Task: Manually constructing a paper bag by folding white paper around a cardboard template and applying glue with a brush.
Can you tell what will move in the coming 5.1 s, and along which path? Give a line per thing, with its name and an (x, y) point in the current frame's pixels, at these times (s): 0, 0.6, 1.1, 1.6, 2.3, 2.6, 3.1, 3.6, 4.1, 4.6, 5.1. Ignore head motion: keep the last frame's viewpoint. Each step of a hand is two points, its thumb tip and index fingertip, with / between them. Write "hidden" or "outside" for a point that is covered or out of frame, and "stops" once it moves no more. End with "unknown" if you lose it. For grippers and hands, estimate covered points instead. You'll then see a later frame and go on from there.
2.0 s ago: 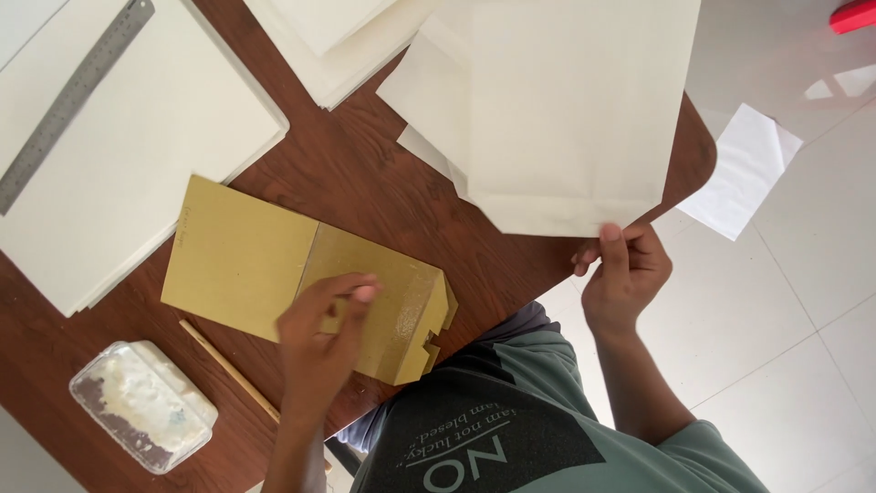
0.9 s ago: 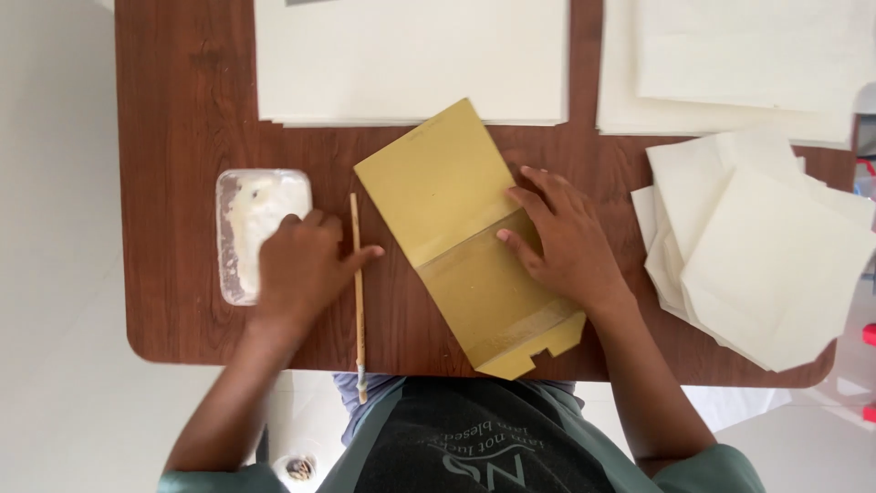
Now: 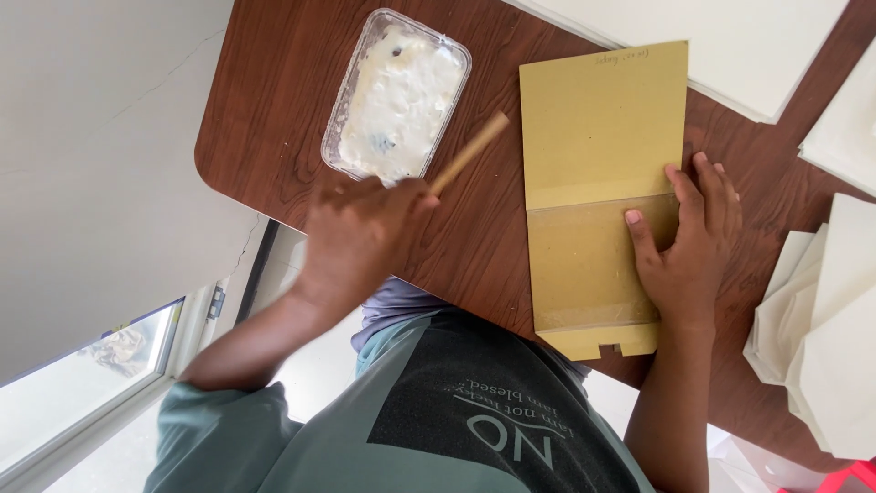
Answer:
yellow cardboard template: (602, 201) (611, 240) (625, 236) (625, 236) (625, 236) (625, 236) (625, 236) (625, 236) (573, 226) (523, 333) (256, 329)
wooden glue brush: (431, 189) (379, 122) (380, 115) stops
white paper sheet: (712, 34) (712, 34) (712, 34) outside outside outside outside (720, 127) (729, 338) (730, 376) (577, 292)
left hand: (430, 188)/(419, 195) (412, 106)/(408, 111) (518, 52)/(530, 17) outside outside outside (487, 222)/(494, 192) (505, 334)/(556, 303) (521, 356)/(533, 326) (368, 399)/(379, 386) (209, 444)/(188, 450)
right hand: (635, 210)/(672, 171) (643, 255)/(689, 239) (678, 79)/(737, 19) (650, 62)/(701, 1) (736, 25)/(739, 25) (800, 16)/(784, 28) outside unknown

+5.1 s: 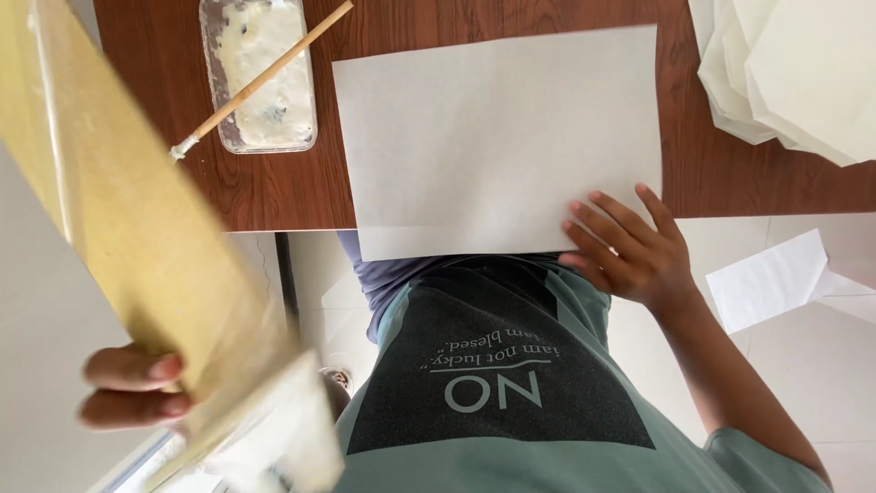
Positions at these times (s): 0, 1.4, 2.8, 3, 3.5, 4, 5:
yellow cardboard template: (144, 246) (601, 23) (488, 34) (492, 42) (509, 34) stops
clear plastic glue tub: (259, 73) (263, 77) (239, 81) stops
white paper sheet: (500, 148) (503, 89) stops
left hand: (181, 388)/(169, 402) (315, 131)/(197, 137) (421, 159)/(403, 110) (418, 157)/(403, 113) (407, 148)/(398, 115) stops
right hand: (563, 245)/(566, 230) (580, 102)/(605, 75) (503, 153)/(517, 89) (502, 184)/(511, 112) (524, 165)/(539, 105) (524, 168)/(533, 123) (524, 164)/(531, 123)

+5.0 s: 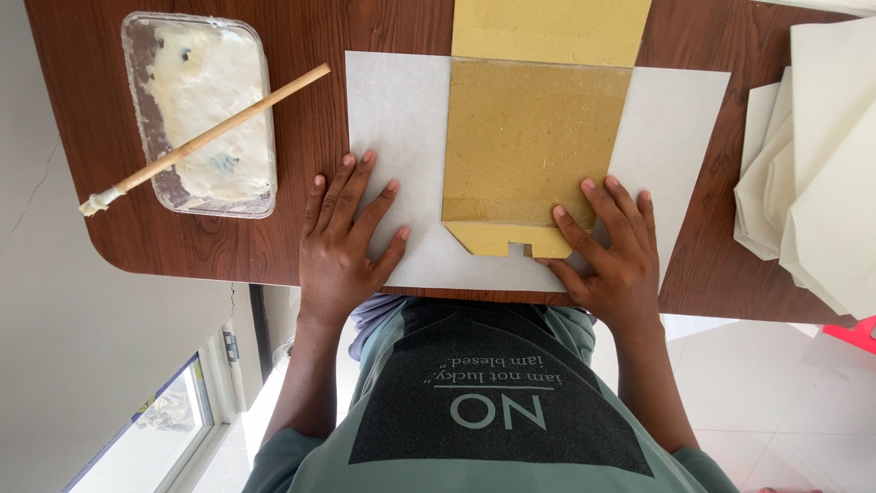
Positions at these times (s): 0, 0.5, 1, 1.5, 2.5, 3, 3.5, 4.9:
yellow cardboard template: (539, 89) (540, 86) (566, 78) stops
right hand: (539, 251)/(555, 212) (540, 252)/(557, 213) (541, 251)/(556, 213) (540, 253)/(554, 212) (541, 254)/(563, 214) (544, 257)/(538, 226) (552, 252)/(545, 215) (557, 257)/(555, 218)

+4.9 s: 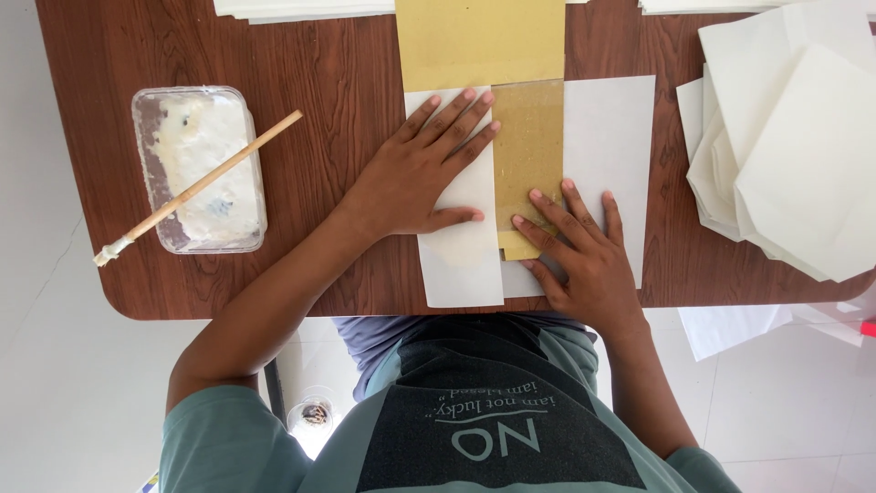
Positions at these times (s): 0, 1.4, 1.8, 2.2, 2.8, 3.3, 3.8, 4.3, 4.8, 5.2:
yellow cardboard template: (500, 85) (500, 85) (500, 85) (500, 85) (500, 85) (500, 85) (500, 85) (500, 85) (500, 85) (464, 102)
white paper sheet: (486, 192) (485, 192) (491, 189) (489, 190) (482, 197) (483, 193) (480, 192) (477, 195) (465, 194) (465, 190)
left hand: (488, 214)/(499, 123) (466, 145)/(491, 108) (482, 203)/(493, 103) (478, 209)/(483, 108) (477, 208)/(476, 97) (482, 203)/(475, 85) (476, 200)/(480, 100) (483, 229)/(452, 182) (421, 299)/(407, 263) (411, 256)/(397, 204)
right hand: (527, 257)/(517, 219) (410, 348)/(384, 290) (590, 202)/(624, 165) (596, 195)/(637, 159) (549, 173)/(549, 183) (490, 162)/(512, 185) (611, 126)/(631, 160) (599, 143)/(584, 138) (481, 266)/(481, 194) (489, 258)/(497, 192)

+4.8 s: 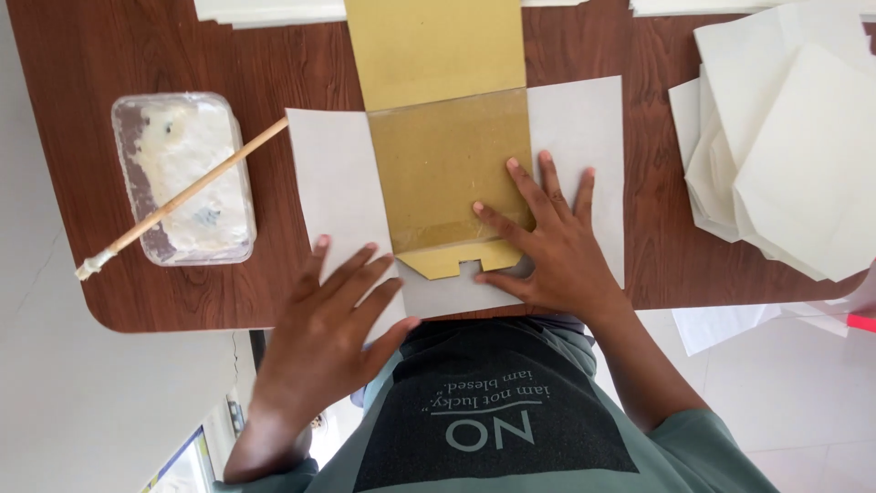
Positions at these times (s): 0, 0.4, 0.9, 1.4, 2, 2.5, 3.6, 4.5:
yellow cardboard template: (449, 110) (459, 112) (497, 104) (490, 109) stops
left hand: (416, 314)/(400, 277) (405, 267)/(390, 215) (410, 267)/(385, 212) (412, 266)/(387, 211) (411, 266)/(387, 212) (411, 266)/(387, 212) (406, 264)/(369, 219) (378, 292)/(321, 255)
right hand: (476, 276)/(474, 204) (484, 268)/(491, 201) (508, 259)/(511, 210) (510, 262)/(499, 222) (509, 266)/(497, 227) (509, 265)/(496, 226) (505, 272)/(498, 225) (512, 260)/(501, 227)

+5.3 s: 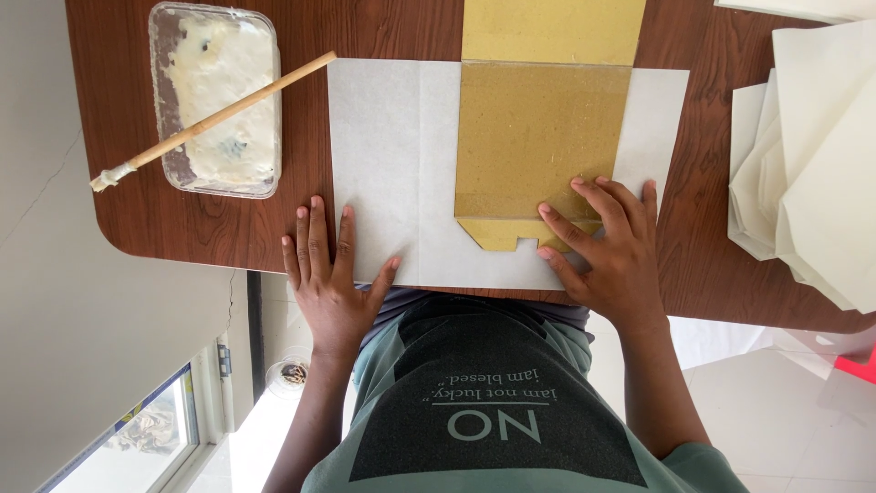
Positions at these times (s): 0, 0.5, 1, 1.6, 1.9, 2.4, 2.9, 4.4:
white paper sheet: (500, 175) (500, 175) (500, 175) (500, 175) (503, 176) (538, 174) stops
right hand: (541, 243)/(539, 212) (542, 244)/(540, 211) (540, 245)/(540, 214) (543, 244)/(545, 212) (543, 245)/(546, 211) (551, 248)/(574, 192) (553, 254)/(553, 216) (574, 233)/(576, 200)

